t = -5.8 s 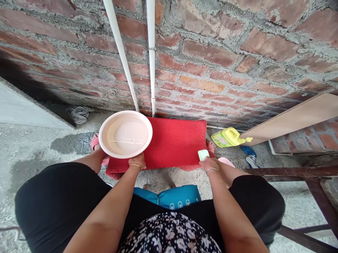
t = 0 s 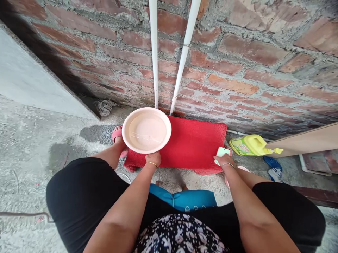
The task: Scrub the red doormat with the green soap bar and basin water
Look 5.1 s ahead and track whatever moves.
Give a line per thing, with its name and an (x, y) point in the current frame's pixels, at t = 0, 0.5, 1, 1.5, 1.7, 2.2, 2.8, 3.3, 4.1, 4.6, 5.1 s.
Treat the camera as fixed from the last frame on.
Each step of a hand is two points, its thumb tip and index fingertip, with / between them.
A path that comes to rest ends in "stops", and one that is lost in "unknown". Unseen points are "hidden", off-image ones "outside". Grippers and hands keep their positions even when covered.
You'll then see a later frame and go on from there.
green soap bar: (222, 155) (174, 140) (221, 151) (178, 129) (190, 130) (188, 145) (185, 168) (171, 153) (201, 151) (183, 138) (179, 127)
left hand: (157, 158)/(158, 153) (163, 159)/(159, 153) (163, 159)/(159, 152) (164, 164)/(160, 152) (164, 163)/(160, 153) (166, 162)/(164, 153) (185, 176)/(185, 157) (175, 158)/(164, 153) (203, 157)/(194, 146) (189, 143)/(180, 135) (186, 131)/(177, 126)
right hand: (214, 155)/(223, 156) (171, 147)/(175, 142) (216, 154)/(222, 152) (176, 136)/(180, 132) (186, 137)/(191, 133) unknown

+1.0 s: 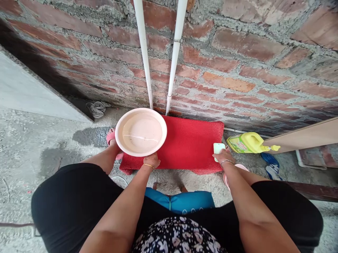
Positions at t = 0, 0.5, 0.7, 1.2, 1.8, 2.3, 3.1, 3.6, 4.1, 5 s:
green soap bar: (219, 150) (174, 130) (186, 130) (184, 146) (182, 170) (167, 155) (198, 151) (180, 139) (175, 128) (191, 120)
left hand: (159, 161)/(156, 154) (161, 166)/(156, 154) (161, 165)/(157, 155) (163, 164)/(160, 155) (182, 178)/(182, 158) (171, 160)/(160, 155) (200, 158)/(191, 146) (186, 143)/(176, 136) (182, 132)/(173, 126) (198, 125)/(189, 120)
right hand: (213, 154)/(220, 151) (172, 137)/(176, 132) (183, 137)/(188, 133) unknown

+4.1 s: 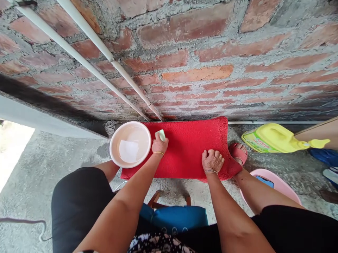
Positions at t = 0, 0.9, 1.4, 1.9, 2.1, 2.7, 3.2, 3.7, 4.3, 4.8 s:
green soap bar: (161, 136) (180, 124) (189, 122) (200, 131) (163, 131) (177, 133) (199, 142) (170, 151) (163, 155) (157, 161)
left hand: (169, 139)/(160, 134) (187, 128)/(178, 123) (198, 127)/(189, 120) (206, 139)/(199, 129) (169, 136)/(161, 130) (183, 139)/(177, 132) (199, 149)/(195, 137) (175, 159)/(169, 148) (170, 162)/(160, 152) (163, 168)/(156, 157)

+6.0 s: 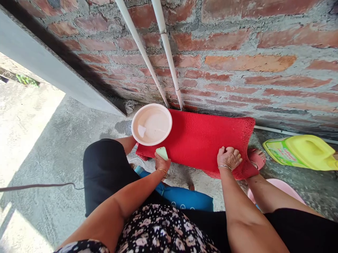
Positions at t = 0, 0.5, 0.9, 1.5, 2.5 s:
green soap bar: (162, 154) (192, 163) (172, 145) (183, 139) hidden
left hand: (169, 159)/(157, 151) (197, 175)/(187, 158) (180, 151)/(168, 141) (189, 145)/(181, 135) unknown

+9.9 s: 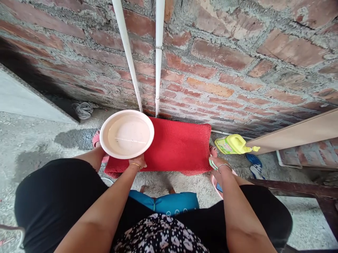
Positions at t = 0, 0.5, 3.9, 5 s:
green soap bar: (213, 164) (170, 143) (193, 132) hidden
left hand: (146, 167)/(144, 155) (145, 167)/(143, 154) (145, 167)/(143, 154) (146, 171)/(147, 161)
right hand: (210, 155)/(214, 158) (172, 150)/(173, 142) (192, 139)/(194, 133) unknown

